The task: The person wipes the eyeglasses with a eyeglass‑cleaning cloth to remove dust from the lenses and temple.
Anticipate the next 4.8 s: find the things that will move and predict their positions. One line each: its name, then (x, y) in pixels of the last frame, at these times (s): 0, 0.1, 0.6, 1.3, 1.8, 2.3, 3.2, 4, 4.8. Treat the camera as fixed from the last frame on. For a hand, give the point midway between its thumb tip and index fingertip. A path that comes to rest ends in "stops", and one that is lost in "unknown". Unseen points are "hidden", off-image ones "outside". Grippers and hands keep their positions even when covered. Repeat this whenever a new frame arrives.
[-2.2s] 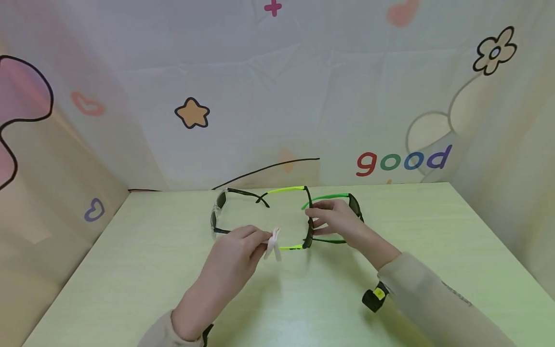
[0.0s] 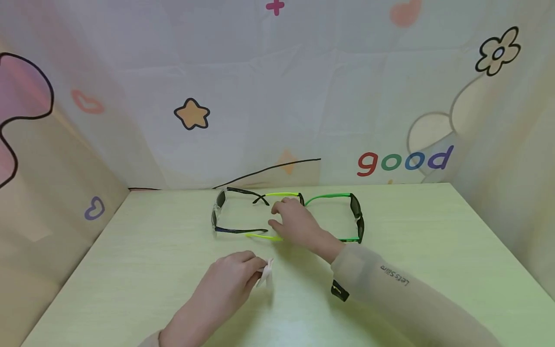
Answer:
white cleaning cloth: (266, 272) (267, 276) (272, 292) (268, 300) (263, 296) (243, 254) (214, 215) (251, 247) (263, 255)
clear-framed sunglasses with blue lenses: (216, 209) (216, 209) (216, 209) (216, 212) (215, 210) (211, 197) (222, 211) (254, 244) (265, 254)
left hand: (266, 267) (266, 270) (272, 282) (269, 288) (264, 282) (243, 248) (217, 213) (255, 237) (268, 246)
right hand: (274, 216) (268, 219) (254, 228) (254, 228) (254, 217) (257, 206) (276, 205) (290, 217) (284, 237)

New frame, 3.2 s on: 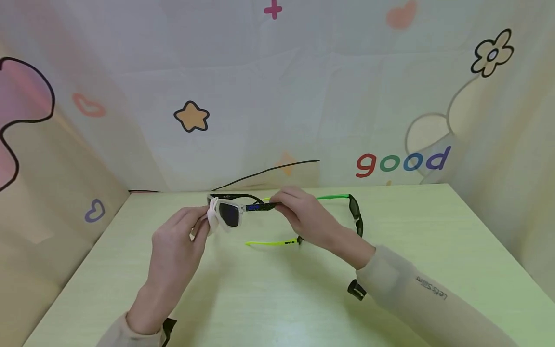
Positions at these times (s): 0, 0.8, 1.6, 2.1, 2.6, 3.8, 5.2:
white cleaning cloth: (213, 215) (250, 247) (262, 255) (270, 254) (278, 242) (279, 231) (295, 224)
clear-framed sunglasses with blue lenses: (221, 210) (253, 242) (263, 251) (269, 252) (277, 241) (272, 225) (286, 215)
left hand: (217, 213) (255, 237) (267, 245) (271, 244) (279, 235) (283, 235) (305, 237)
right hand: (275, 205) (289, 217) (283, 236) (290, 238) (296, 230) (303, 221) (321, 218)

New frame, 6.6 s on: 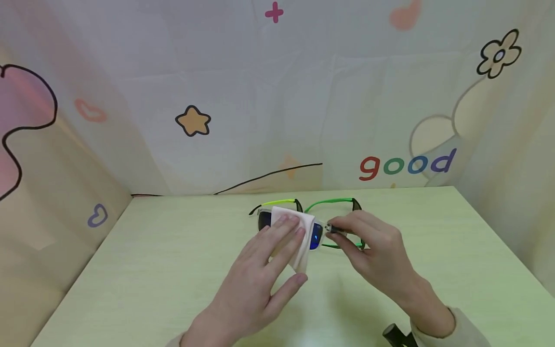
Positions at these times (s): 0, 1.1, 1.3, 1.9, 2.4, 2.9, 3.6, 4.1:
white cleaning cloth: (295, 232) (284, 229) (273, 226) (274, 228) (280, 230) (278, 227) stops
left hand: (303, 248) (298, 241) (287, 234) (281, 229) (293, 238) (284, 231) (293, 236) (288, 231)

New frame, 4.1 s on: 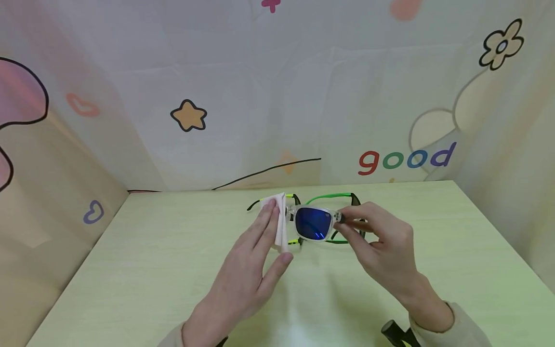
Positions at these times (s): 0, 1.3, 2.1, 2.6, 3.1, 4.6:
white cleaning cloth: (277, 221) (281, 250) (287, 260) (289, 258) (287, 252) (289, 240)
clear-framed sunglasses with blue lenses: (292, 218) (288, 247) (292, 253) (290, 249) (286, 242) (285, 235)
left hand: (285, 227) (282, 236) (287, 246) stops
right hand: (333, 219) (325, 235) (326, 233) (323, 225) (319, 221) (317, 227)

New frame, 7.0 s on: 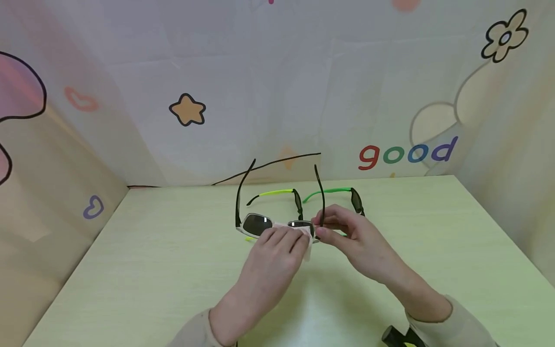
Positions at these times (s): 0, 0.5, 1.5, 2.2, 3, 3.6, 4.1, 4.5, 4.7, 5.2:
white cleaning cloth: (301, 236) (304, 239) (308, 239) (308, 237) (301, 233) (289, 229) (284, 226) (282, 221) (282, 224) (284, 233)
clear-framed sunglasses with blue lenses: (279, 227) (281, 230) (282, 230) (280, 230) (286, 225) (293, 222) (293, 223) (292, 223) (293, 226) (294, 228)
left hand: (301, 237) (300, 240) (305, 240) (306, 234) (305, 234) (290, 227) (284, 225) (280, 226) (279, 226) (276, 234)
right hand: (314, 226) (316, 227) (318, 224) (316, 226) (321, 220) (327, 218) stops

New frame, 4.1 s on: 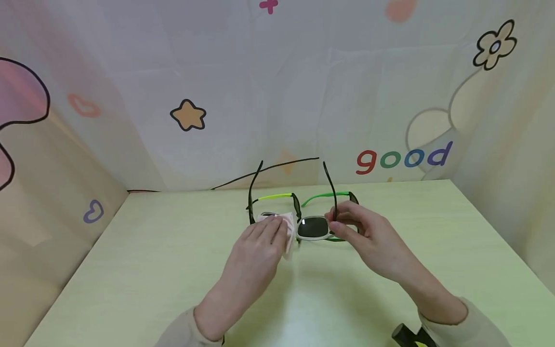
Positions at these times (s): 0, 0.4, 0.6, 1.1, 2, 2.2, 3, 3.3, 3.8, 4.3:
white cleaning cloth: (284, 228) (281, 224) (282, 227) (283, 235) (281, 232) (281, 231) (285, 240) (289, 247) (292, 253) (298, 257)
clear-framed sunglasses with blue lenses: (292, 225) (291, 225) (292, 228) (293, 230) (292, 230) (291, 230) (293, 236) (294, 239) (297, 244) (305, 244)
left hand: (283, 227) (279, 228) (279, 229) (276, 236) (275, 235) (276, 234) (279, 243) (278, 245) (281, 247) (285, 253)

